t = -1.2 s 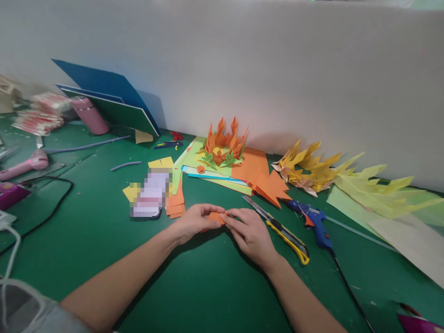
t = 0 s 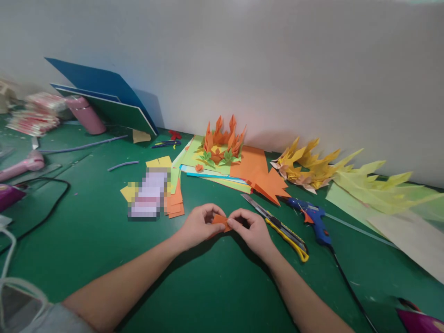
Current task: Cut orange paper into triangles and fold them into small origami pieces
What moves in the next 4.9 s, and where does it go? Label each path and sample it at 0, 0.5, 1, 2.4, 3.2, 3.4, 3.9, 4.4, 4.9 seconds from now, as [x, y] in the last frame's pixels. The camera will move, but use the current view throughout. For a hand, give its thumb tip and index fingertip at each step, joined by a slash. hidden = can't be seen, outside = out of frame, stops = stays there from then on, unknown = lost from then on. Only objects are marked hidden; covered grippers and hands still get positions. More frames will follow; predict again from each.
small folded orange paper triangle: [221, 222] [219, 221] [220, 224] [223, 211] stops
left hand: [229, 227]/[222, 219] [227, 218]/[218, 213] [229, 217]/[218, 209] [224, 209]/[208, 204] [224, 211]/[218, 208] [224, 212]/[218, 208] [225, 217]/[221, 208] [222, 219]/[224, 212] [221, 220]/[226, 213]
right hand: [228, 220]/[230, 226] [232, 211]/[228, 221] [230, 213]/[229, 227] [230, 218]/[231, 217] [228, 218]/[233, 216] [229, 219]/[233, 218] [228, 219]/[227, 220] [226, 219]/[225, 223] [226, 219]/[224, 224]

